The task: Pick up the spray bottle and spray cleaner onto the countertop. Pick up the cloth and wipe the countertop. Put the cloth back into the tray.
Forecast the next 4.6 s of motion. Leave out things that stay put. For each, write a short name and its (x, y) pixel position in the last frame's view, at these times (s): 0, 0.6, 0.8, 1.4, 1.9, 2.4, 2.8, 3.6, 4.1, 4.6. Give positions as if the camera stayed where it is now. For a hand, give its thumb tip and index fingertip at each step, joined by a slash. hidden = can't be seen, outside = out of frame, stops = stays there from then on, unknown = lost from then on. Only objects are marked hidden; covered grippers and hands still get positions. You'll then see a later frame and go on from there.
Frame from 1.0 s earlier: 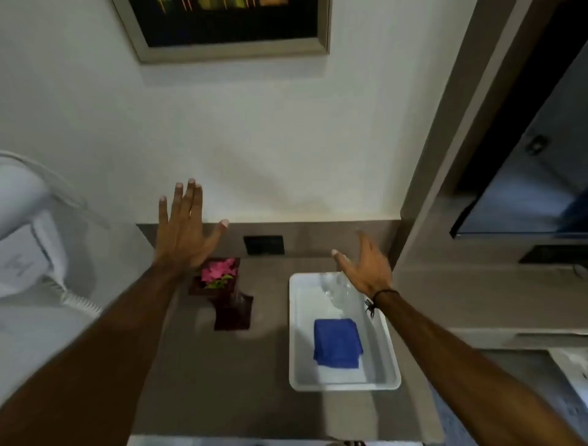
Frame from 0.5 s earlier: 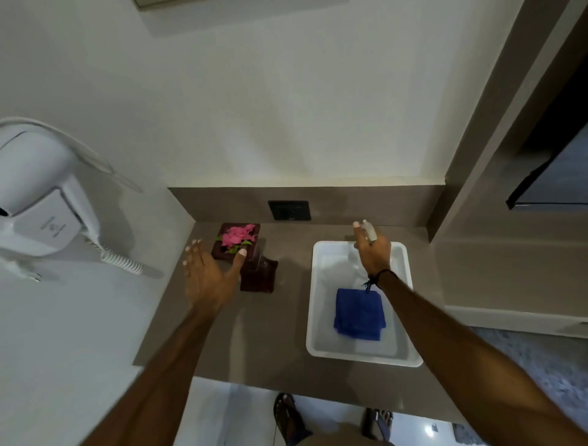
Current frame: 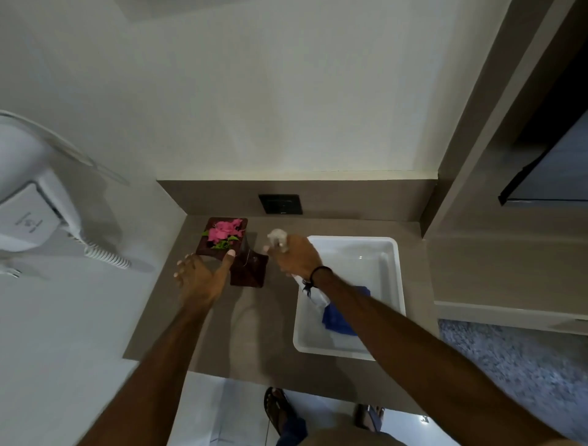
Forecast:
clear spray bottle: (298, 270) (339, 250) (358, 252) (366, 257) stops
blue cloth: (344, 312) (344, 312) (344, 312) (344, 312) (336, 313) (251, 251) (268, 253) (263, 261) (251, 249) (321, 283)
left hand: (231, 254)/(190, 254) (233, 251)/(192, 243) (233, 252)/(192, 243) (233, 253)/(191, 244) (233, 252)/(191, 244) (232, 251)/(192, 242) (232, 250)/(197, 240) (233, 250)/(194, 243) (233, 247)/(197, 239) (308, 273)/(299, 260)
right hand: (265, 246)/(276, 256) (322, 220)/(324, 229) (349, 225)/(348, 234) (344, 295)/(364, 276) (331, 301)/(344, 302) (247, 254)/(252, 242) (263, 268)/(265, 257) (262, 272)/(260, 269) (255, 247)/(258, 234) (331, 280)/(325, 268)

